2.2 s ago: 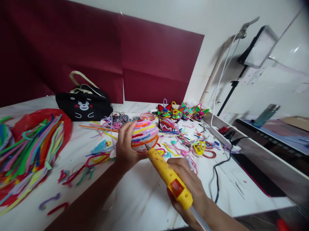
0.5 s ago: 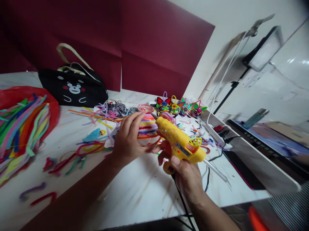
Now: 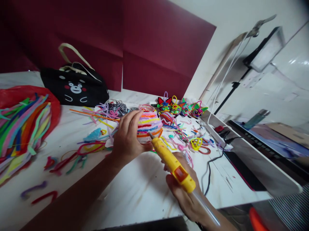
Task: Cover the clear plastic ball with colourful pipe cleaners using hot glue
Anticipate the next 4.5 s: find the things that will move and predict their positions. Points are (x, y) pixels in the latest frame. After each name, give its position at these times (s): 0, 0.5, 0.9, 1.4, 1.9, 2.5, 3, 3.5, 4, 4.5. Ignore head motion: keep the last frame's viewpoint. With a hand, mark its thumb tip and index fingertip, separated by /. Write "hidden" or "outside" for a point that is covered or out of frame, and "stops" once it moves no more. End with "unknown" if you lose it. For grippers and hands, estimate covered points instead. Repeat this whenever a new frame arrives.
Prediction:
yellow hot glue gun: (173, 166) (169, 167) (169, 167) (169, 167) (166, 169) (168, 170) (169, 169) (171, 168) (167, 171) (174, 165)
right hand: (170, 173)/(164, 165) (166, 173)/(164, 171) (165, 173)/(165, 169) (165, 172)/(165, 168) (163, 173)/(163, 172) (165, 173)/(164, 173) (166, 172)/(166, 172) (167, 173)/(167, 174) (165, 173)/(164, 172) (171, 169)/(170, 167)

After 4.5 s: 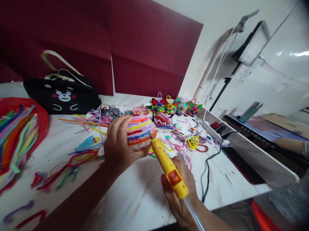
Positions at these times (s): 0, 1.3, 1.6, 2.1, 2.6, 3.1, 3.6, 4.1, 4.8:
plastic ball striped with pipe cleaners: (139, 133) (131, 127) (132, 127) (133, 128) (137, 131) (142, 135) stops
yellow hot glue gun: (169, 169) (143, 186) stops
yellow pipe cleaner: hidden (164, 142) (164, 142) (161, 140) (165, 126) (153, 138) (149, 139) (147, 140) (153, 138)
left hand: (150, 142)/(134, 117) (143, 137)/(123, 110) (143, 138)/(124, 112) (144, 137)/(124, 114) (147, 140)/(132, 117) (149, 145)/(138, 121) (148, 145)/(139, 121) stops
right hand: (166, 174)/(166, 172) (171, 142)/(167, 142) (165, 140)/(165, 141) (163, 143)/(163, 144) (166, 134)/(168, 135) (162, 142)/(158, 144) (161, 145)/(150, 143) (160, 146)/(148, 142) (156, 146)/(148, 142)

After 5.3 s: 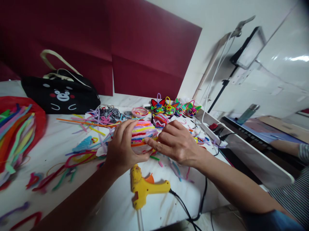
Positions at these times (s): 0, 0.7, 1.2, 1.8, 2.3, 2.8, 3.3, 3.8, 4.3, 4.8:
yellow pipe cleaner: (153, 139) (152, 138) (152, 137) (153, 139) (150, 139) (147, 140) (162, 139) (163, 137) (159, 136) (160, 137)
left hand: (145, 146)/(139, 122) (145, 147)/(138, 122) (146, 147)/(141, 126) (148, 150)/(142, 130) (148, 150)/(143, 130) (148, 150)/(144, 130) (149, 151)/(145, 132) (149, 150)/(144, 132) (150, 150)/(141, 128) (151, 150)/(143, 125)
right hand: (155, 145)/(148, 142) (152, 145)/(147, 141) (153, 145)/(145, 139) (156, 146)/(147, 141) (157, 146)/(149, 142) (158, 146)/(152, 141) (153, 141)/(158, 135) (152, 142)/(159, 131) (154, 144)/(161, 124) (152, 144)/(157, 129)

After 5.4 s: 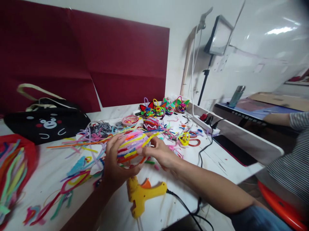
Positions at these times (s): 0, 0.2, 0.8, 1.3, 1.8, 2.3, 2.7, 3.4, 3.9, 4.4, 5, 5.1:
plastic ball striped with pipe cleaners: (131, 148) (134, 147) (137, 148) (138, 148) (138, 148) (139, 146) (139, 147) (140, 147) (139, 150) stops
left hand: (141, 159)/(126, 137) (143, 161)/(130, 136) (146, 162)/(134, 138) (147, 165)/(135, 137) (132, 153)/(135, 137) (130, 152)/(134, 137) (131, 153)/(137, 137) (134, 154)/(140, 143) (144, 165)/(140, 141) (144, 163)/(142, 143) (148, 167)/(141, 144) (148, 166)/(141, 143)
right hand: (136, 152)/(139, 136) (139, 150)/(142, 136) (139, 152)/(144, 137) (137, 158)/(144, 138) (137, 157)/(145, 139) (138, 157)/(145, 137) (138, 156)/(144, 138) (141, 155)/(145, 138) (138, 157)/(144, 140) stops

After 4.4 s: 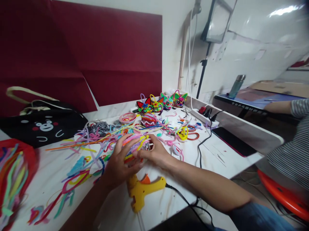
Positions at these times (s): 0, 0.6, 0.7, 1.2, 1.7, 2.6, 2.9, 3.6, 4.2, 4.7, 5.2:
plastic ball striped with pipe cleaners: (134, 148) (134, 148) (134, 148) (134, 149) (134, 150) (125, 146) (123, 145) (121, 144) (123, 144) stops
yellow hot glue gun: (139, 191) (139, 191) (139, 191) (139, 191) (139, 191) (139, 191) (135, 191) (146, 169) (141, 169) (144, 166) (143, 168)
yellow pipe cleaner: (141, 144) (140, 144) (140, 144) (139, 144) (139, 144) (123, 142) (121, 141) (122, 142) (126, 143) stops
left hand: (141, 161)/(138, 141) (146, 164)/(138, 141) (146, 163)/(137, 141) (143, 166)/(137, 139) (141, 159)/(138, 140) (133, 151)/(124, 135) (131, 150)/(121, 134) (131, 150)/(122, 135) (131, 151)/(126, 136) (133, 151)/(126, 136) (129, 151)/(126, 137)
right hand: (134, 155)/(140, 138) (134, 154)/(140, 139) (134, 154)/(140, 139) (134, 154)/(140, 140) (134, 155)/(141, 139) (157, 199)/(143, 183) (153, 196)/(138, 181) (155, 177)/(148, 166) (149, 177)/(145, 170) (151, 173)/(148, 168) (149, 177)/(149, 174)

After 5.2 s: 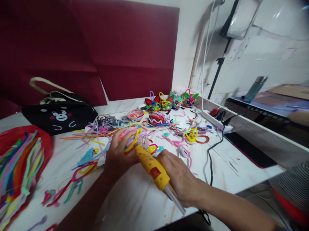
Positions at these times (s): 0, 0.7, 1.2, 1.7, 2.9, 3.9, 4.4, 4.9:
yellow hot glue gun: (153, 167) (158, 161) (153, 168) (157, 163) (156, 165) (159, 161) (160, 160) (159, 163)
right hand: (157, 177)/(157, 173) (160, 171)/(159, 166) (156, 177)/(158, 176) (160, 173)/(159, 170) (159, 175)/(159, 171) (161, 172)/(161, 168) (161, 171)/(162, 168) (161, 174)/(160, 169)

